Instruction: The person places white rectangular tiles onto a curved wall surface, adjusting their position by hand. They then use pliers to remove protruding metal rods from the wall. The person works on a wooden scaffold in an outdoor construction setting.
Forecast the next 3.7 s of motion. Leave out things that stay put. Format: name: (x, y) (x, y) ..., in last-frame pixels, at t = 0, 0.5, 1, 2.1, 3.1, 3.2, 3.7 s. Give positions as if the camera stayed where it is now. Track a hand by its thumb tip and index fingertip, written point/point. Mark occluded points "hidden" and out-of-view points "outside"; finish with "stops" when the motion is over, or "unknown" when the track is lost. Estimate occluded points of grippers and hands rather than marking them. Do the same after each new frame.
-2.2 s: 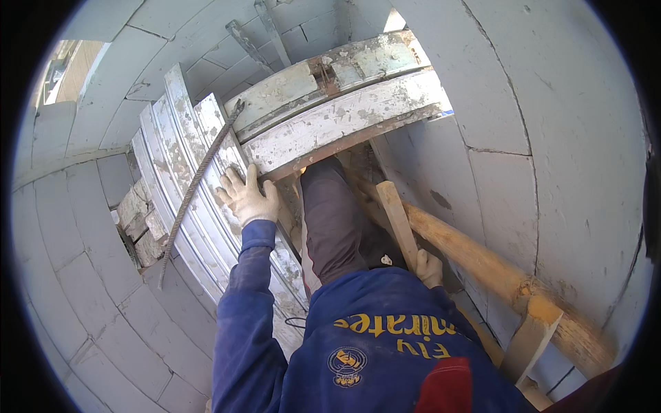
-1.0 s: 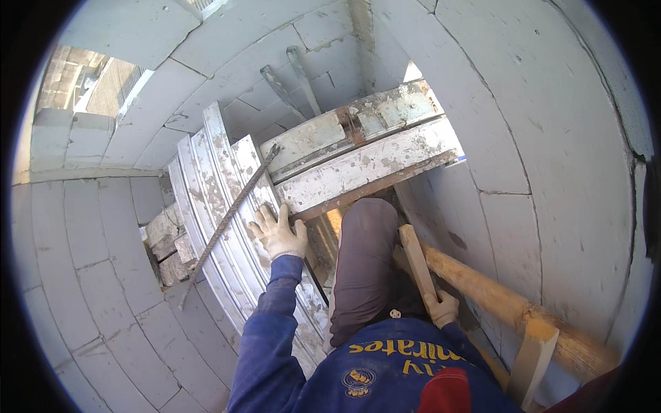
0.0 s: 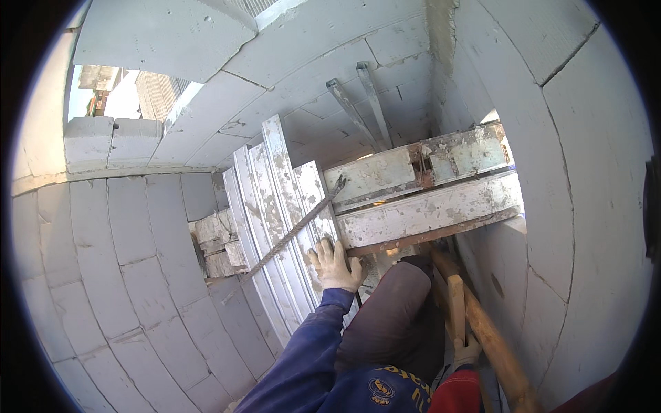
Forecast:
white rectangular concrete block: (160, 37) (160, 37) (160, 37) (160, 37) (160, 37) (160, 37) (168, 15)
left hand: (355, 262)/(337, 244) (357, 260)/(341, 241) (366, 255)/(353, 237) (272, 236)/(273, 228) (250, 204)/(239, 213) stops
right hand: (455, 342)/(464, 332) (462, 336)/(466, 333) (471, 332)/(474, 330) (483, 319)/(483, 323) outside unknown

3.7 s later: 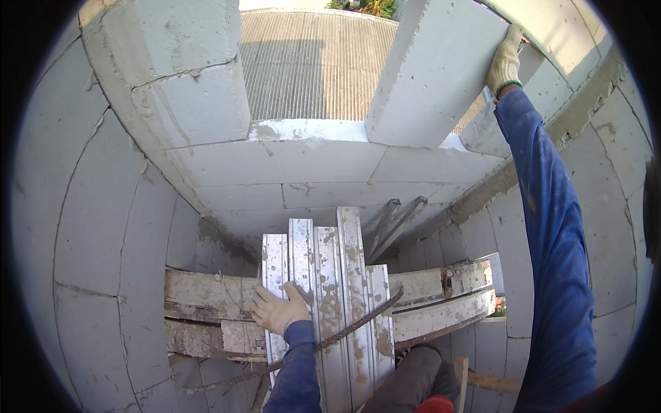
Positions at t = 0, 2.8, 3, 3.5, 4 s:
white rectangular concrete block: (434, 72) (443, 93) (446, 80) (436, 75) (443, 66)
left hand: (285, 286)/(255, 288) (283, 291)/(251, 295) (284, 287)/(252, 291) (286, 295)/(254, 297) (329, 195)/(293, 175)
right hand: (516, 26)/(498, 31) (520, 34)/(487, 15) (520, 28)/(495, 18) (504, 51)/(488, 51) (509, 46)/(490, 53)

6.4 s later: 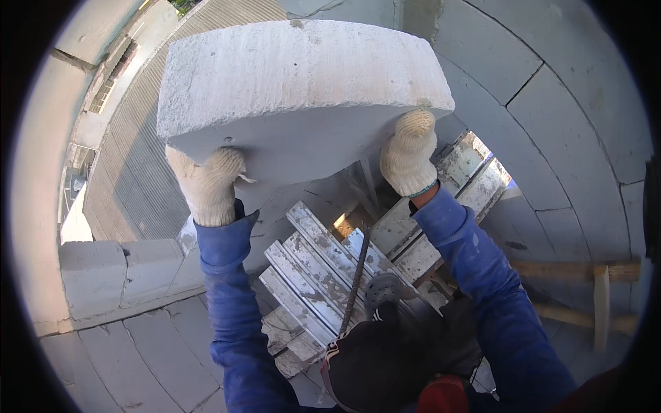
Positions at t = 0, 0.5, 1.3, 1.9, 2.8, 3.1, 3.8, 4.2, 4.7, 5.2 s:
white rectangular concrete block: (305, 98) (435, 213) (474, 229) (463, 224) (456, 222) (445, 197) (403, 137) (394, 161) (397, 177) (401, 164)
left hand: (231, 137)/(205, 116) (435, 239)/(421, 176) (425, 234)/(409, 212) (397, 243)/(391, 224) (308, 118)/(273, 90) (315, 117)/(286, 95) (314, 120)/(284, 96) (309, 123)/(279, 95) (302, 128)/(278, 94) (303, 128)/(280, 94)
right hand: (365, 128)/(375, 105) (485, 253)/(506, 196) (507, 264)/(535, 238) (497, 255)/(525, 225) (485, 246)/(515, 213) (483, 212)/(504, 169) (414, 130)/(440, 121) (396, 164)/(414, 155) (399, 180)/(415, 168) (403, 152)/(415, 139)

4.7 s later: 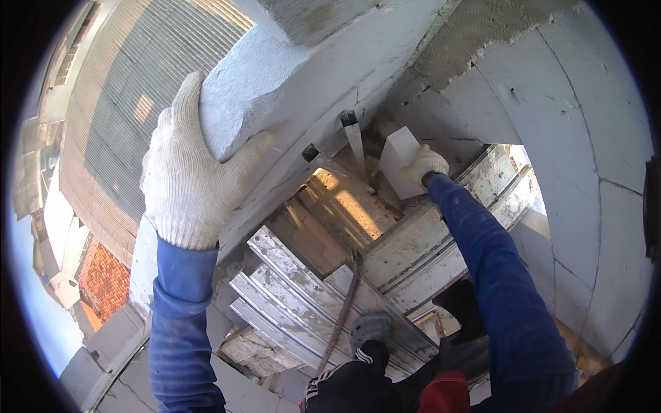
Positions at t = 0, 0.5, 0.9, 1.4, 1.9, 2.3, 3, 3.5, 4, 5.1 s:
white rectangular concrete block: (401, 162) (408, 143) hidden hidden hidden hidden hidden hidden hidden hidden
left hand: (250, 140)/(192, 77) (251, 143)/(196, 77) (250, 136)/(191, 74) (252, 132)/(194, 74) (273, 125)/(208, 68) (270, 129)/(201, 82) unknown
right hand: (404, 170)/(426, 153) (413, 128)/(432, 111) (425, 191)/(434, 161) (427, 202)/(432, 184) (418, 221)/(427, 195) (402, 293)/(408, 268) (398, 291)/(407, 260) (399, 281)/(405, 257) (403, 272)/(402, 250) (396, 283)/(404, 255)

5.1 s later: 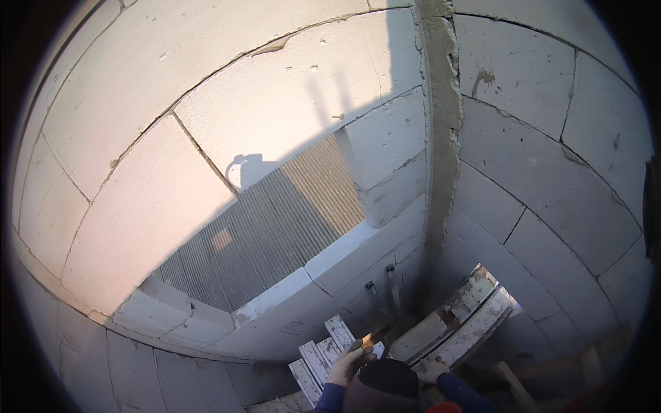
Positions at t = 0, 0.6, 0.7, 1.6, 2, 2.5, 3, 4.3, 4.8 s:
rebar crowbar with a bent tip: (370, 374) (370, 374) (370, 374) (370, 374) (370, 374) (370, 374) (367, 396) (404, 378) (400, 382)
left hand: (356, 346)/(361, 341) (232, 243)/(243, 224) (209, 215)/(221, 191) (219, 200)/(229, 184) (219, 190)/(230, 174) (323, 323)/(321, 317) outside/(353, 412) (406, 379)/(400, 383) (355, 325)/(354, 318)
right hand: (414, 377)/(421, 362) (407, 379)/(416, 363) (407, 379)/(417, 363) (412, 378)/(420, 361) (413, 376)/(421, 361) (415, 379)/(422, 361) (417, 382)/(424, 362) (407, 373)/(404, 359) (467, 384)/(474, 380)

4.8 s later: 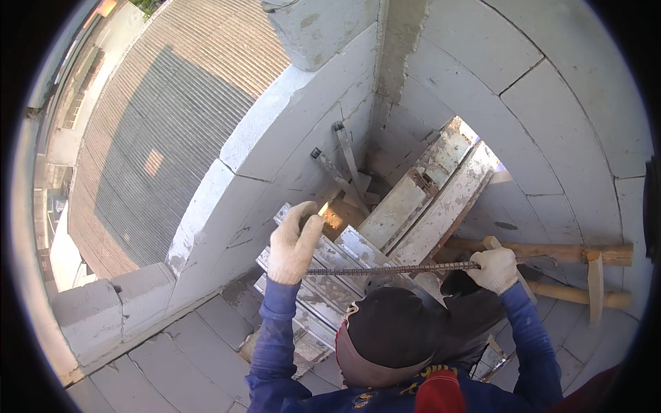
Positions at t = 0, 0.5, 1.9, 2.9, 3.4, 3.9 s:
rebar crowbar with a bent tip: (387, 271) (455, 243) (575, 229) (564, 227) (559, 227) (557, 262)
left hand: (315, 221)/(309, 207) (249, 182)/(215, 152) (242, 177)/(212, 149) (250, 169)/(222, 150) (233, 173)/(209, 154) (440, 216)/(432, 173)
right hand: (469, 270)/(476, 263) (522, 284)/(530, 283) (585, 232)/(600, 240) unknown

